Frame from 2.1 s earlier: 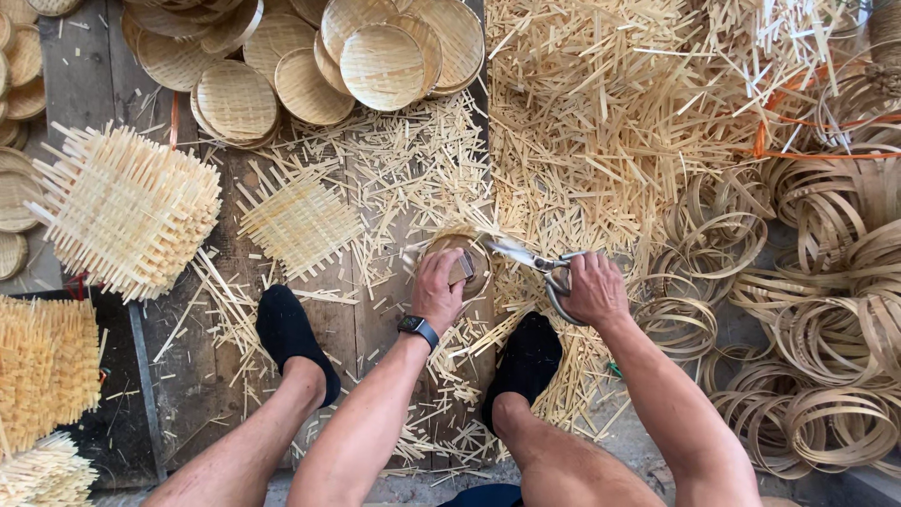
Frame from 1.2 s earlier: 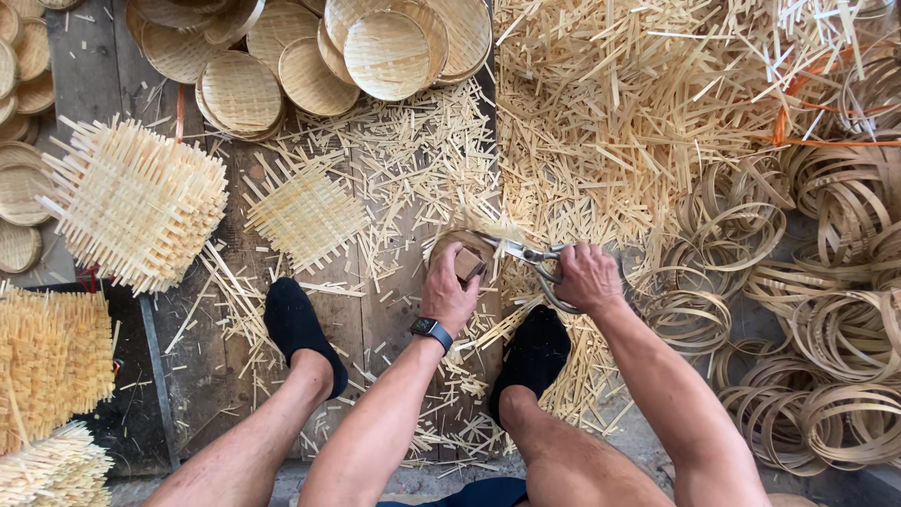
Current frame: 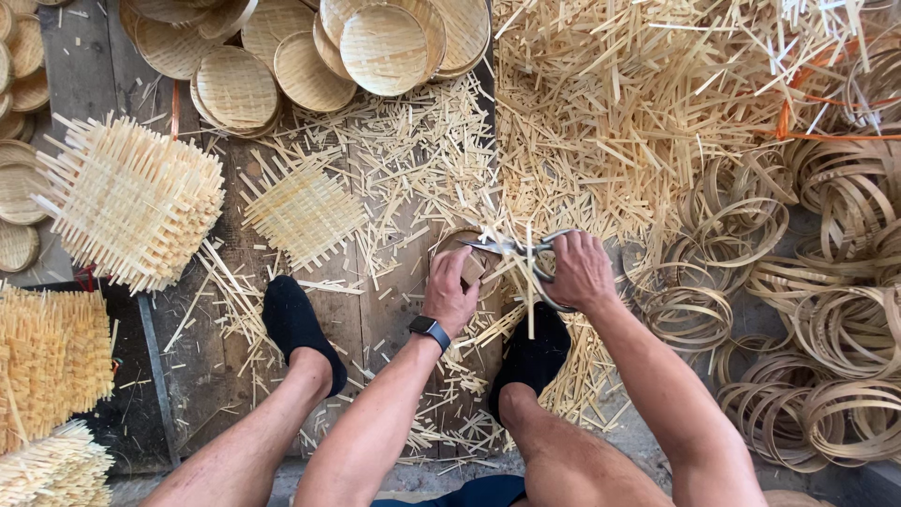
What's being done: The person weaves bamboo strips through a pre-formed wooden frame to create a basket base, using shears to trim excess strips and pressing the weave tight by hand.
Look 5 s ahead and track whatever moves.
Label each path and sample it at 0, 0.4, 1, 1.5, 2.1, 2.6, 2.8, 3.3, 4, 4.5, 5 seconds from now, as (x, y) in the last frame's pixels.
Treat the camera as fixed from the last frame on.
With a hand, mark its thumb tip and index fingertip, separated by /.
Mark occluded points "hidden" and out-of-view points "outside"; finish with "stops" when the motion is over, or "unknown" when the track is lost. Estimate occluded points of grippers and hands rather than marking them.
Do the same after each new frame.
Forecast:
metal shears: (528, 252) (531, 251) (527, 255) (531, 255) (533, 257) (579, 221) (580, 208) stops
round wooden mold with block handle: (463, 261) (466, 262) (463, 267) (460, 265) (464, 271) (466, 274) (465, 277) (479, 279) (475, 277) (468, 280) (484, 286)
small round woven bamboo tray: (463, 259) (464, 261) (462, 265) (460, 267) (464, 271) (465, 274) (465, 277) (479, 280) (475, 283) stops
left hand: (476, 281)/(469, 246) (454, 286)/(484, 256) (460, 284)/(485, 262) (468, 291)/(475, 258) (460, 291)/(483, 275) (467, 299)/(483, 259) (449, 260)/(427, 242) (461, 268)/(452, 254) (444, 275)/(444, 272) (448, 294)/(451, 291) (463, 287)/(459, 266)
right hand: (544, 266)/(567, 244) (547, 269)/(573, 247) (541, 273)/(569, 245) (547, 274)/(575, 249) (542, 275)/(573, 252) (575, 255)/(606, 240) (542, 259)/(560, 244) (502, 265)/(505, 268) (505, 283)/(505, 285) (495, 285)/(499, 294) (475, 303)/(497, 293)

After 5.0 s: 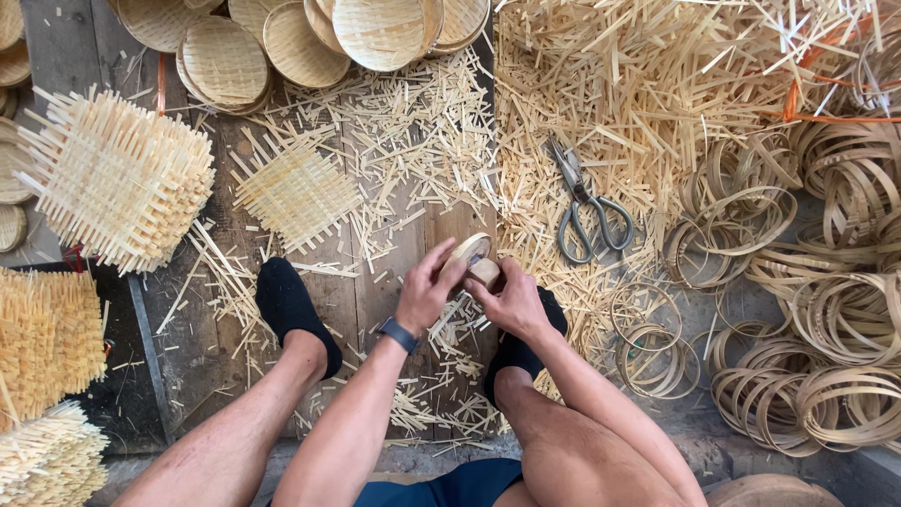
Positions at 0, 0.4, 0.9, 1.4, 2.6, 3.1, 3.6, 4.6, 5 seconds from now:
round wooden mold with block handle: (477, 268) (506, 260) (490, 272) (490, 273) (446, 252) (448, 247) hidden hidden hidden
small round woven bamboo tray: (465, 259) (432, 258) (429, 253) hidden hidden hidden hidden hidden hidden
woven bamboo mat: (296, 193) (296, 193) (296, 193) (296, 193) (292, 184) (305, 167) (451, 247) stops
left hand: (455, 268)/(453, 246) (396, 232)/(412, 242) (404, 236)/(402, 235) (291, 52)/(317, 78) (298, 208)/(257, 200) (289, 201)/(273, 199) (421, 253)/(380, 218) (417, 255)/(406, 243) (390, 243)/(383, 236)
right hand: (468, 285)/(490, 275) (527, 270)/(506, 264) (516, 274)/(501, 281) (512, 272)/(501, 277) (474, 255)/(468, 254) (484, 246)/(481, 248) (485, 238)/(493, 237) (583, 222)/(594, 215) (667, 279)/(668, 271)

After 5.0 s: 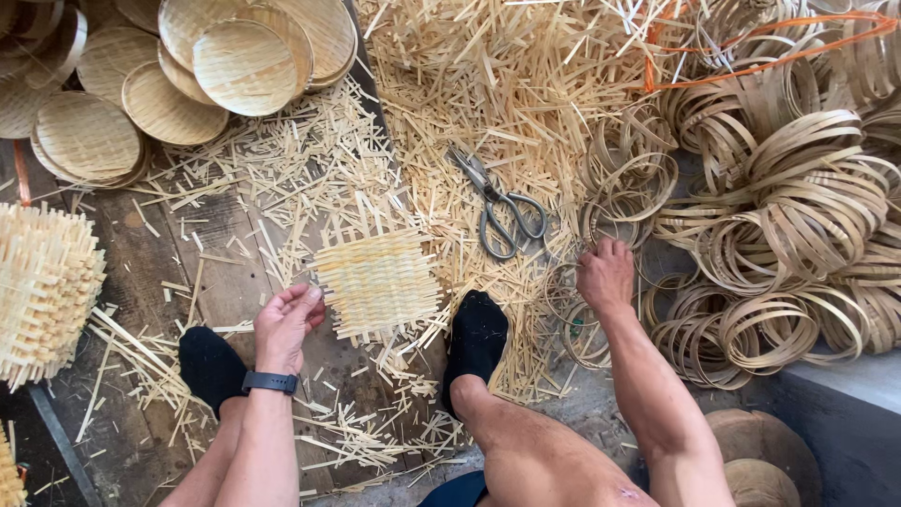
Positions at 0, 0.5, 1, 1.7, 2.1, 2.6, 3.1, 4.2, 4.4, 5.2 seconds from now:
bamboo rim ring: (614, 225) (470, 333) (422, 366) (395, 330) (369, 292) (376, 273) (387, 286) stops
left hand: (314, 292)/(307, 287) (449, 297)/(449, 284) (358, 262)/(383, 314) (338, 284)/(355, 304) (332, 272)/(330, 296) (340, 283)/(337, 281) (350, 290)/(344, 285) stops
right hand: (583, 265)/(583, 257) (476, 289)/(468, 273) (407, 314)/(384, 296) (424, 280)/(417, 299) (393, 268)/(412, 303) (414, 271)/(422, 262) stops

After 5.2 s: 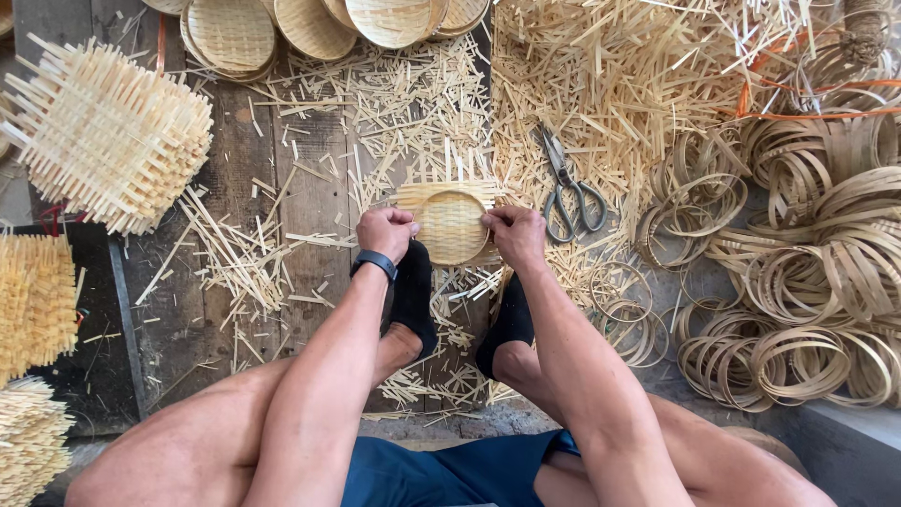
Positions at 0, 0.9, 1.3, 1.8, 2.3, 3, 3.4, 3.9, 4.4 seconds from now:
metal shears: (563, 176) (563, 176) (563, 176) (563, 176) (563, 176) (563, 176) (563, 176) (563, 176) (562, 198)
round wooden mold with block handle: hidden hidden hidden hidden hidden hidden hidden (450, 232) (460, 208)
woven bamboo mat: (450, 223) (452, 221) (463, 216) (458, 196) (458, 193) (464, 198) (463, 226) (481, 239) (503, 188)
left hand: (416, 226)/(410, 219) (421, 213)/(415, 210) (464, 193)/(463, 186) (455, 181)/(449, 183) (455, 179)/(444, 187) (454, 211)/(453, 177) (453, 212)/(444, 175) (444, 269)/(454, 267) (462, 234)/(477, 197)
right hand: (486, 217)/(490, 213) (486, 214)/(492, 216) (449, 252)/(444, 268) (464, 216)/(461, 243) (479, 196)/(479, 205) (450, 220)/(479, 202) (528, 212)/(548, 201) (595, 248)/(605, 233) (559, 249)/(583, 229)

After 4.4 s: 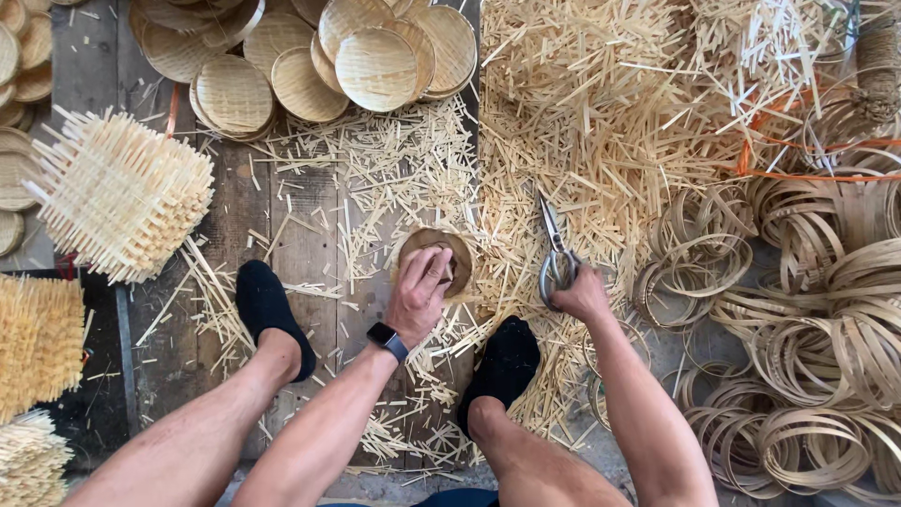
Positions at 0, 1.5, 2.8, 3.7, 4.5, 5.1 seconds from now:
metal shears: (556, 245) (509, 265) (507, 262) stops
right hand: (550, 298)/(578, 277) (522, 281)/(547, 268) (526, 277)/(547, 258) (523, 276)/(544, 258) (532, 273)/(547, 266) (516, 278)/(543, 259)

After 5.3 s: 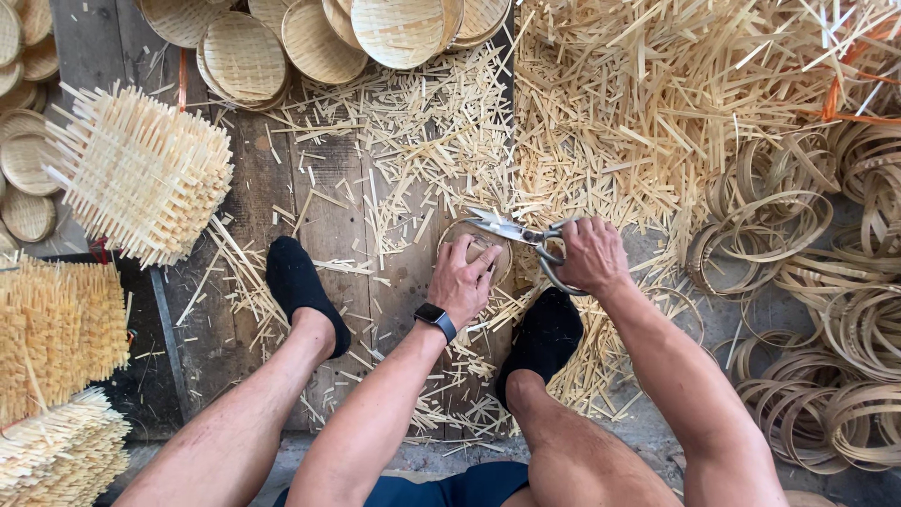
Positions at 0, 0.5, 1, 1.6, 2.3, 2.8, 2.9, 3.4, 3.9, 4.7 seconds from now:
metal shears: (531, 237) (586, 218) (581, 211) stops
round wooden mold with block handle: (474, 253) (473, 258) (488, 265) (485, 262) (497, 264) (511, 260) (518, 256) (488, 255) (468, 241) (469, 238)
woven bamboo mat: (473, 253) (473, 258) (488, 265) (485, 265) (488, 256) (457, 265) (441, 254) outside stops
woven bamboo mat: (138, 170) (138, 170) (138, 170) (138, 170) (138, 170) (138, 170) (138, 170) (138, 170) (138, 170) (94, 110)
left hand: (483, 274)/(499, 248) (474, 274)/(484, 240) (468, 247)/(462, 234) (452, 263)/(456, 260) (472, 274)/(465, 255) (447, 224)/(449, 224) (433, 208)/(434, 206) (462, 225)/(460, 228) (295, 191)/(247, 155) (155, 190)/(155, 171)
right hand: (547, 255)/(577, 234) (585, 251)/(617, 230) (516, 250)/(517, 251) (514, 273)/(516, 275) (502, 268)/(507, 269) (526, 265)/(516, 265) (535, 262)/(523, 264) (522, 261)/(500, 256) (502, 251)/(494, 261) (505, 256)/(498, 271)

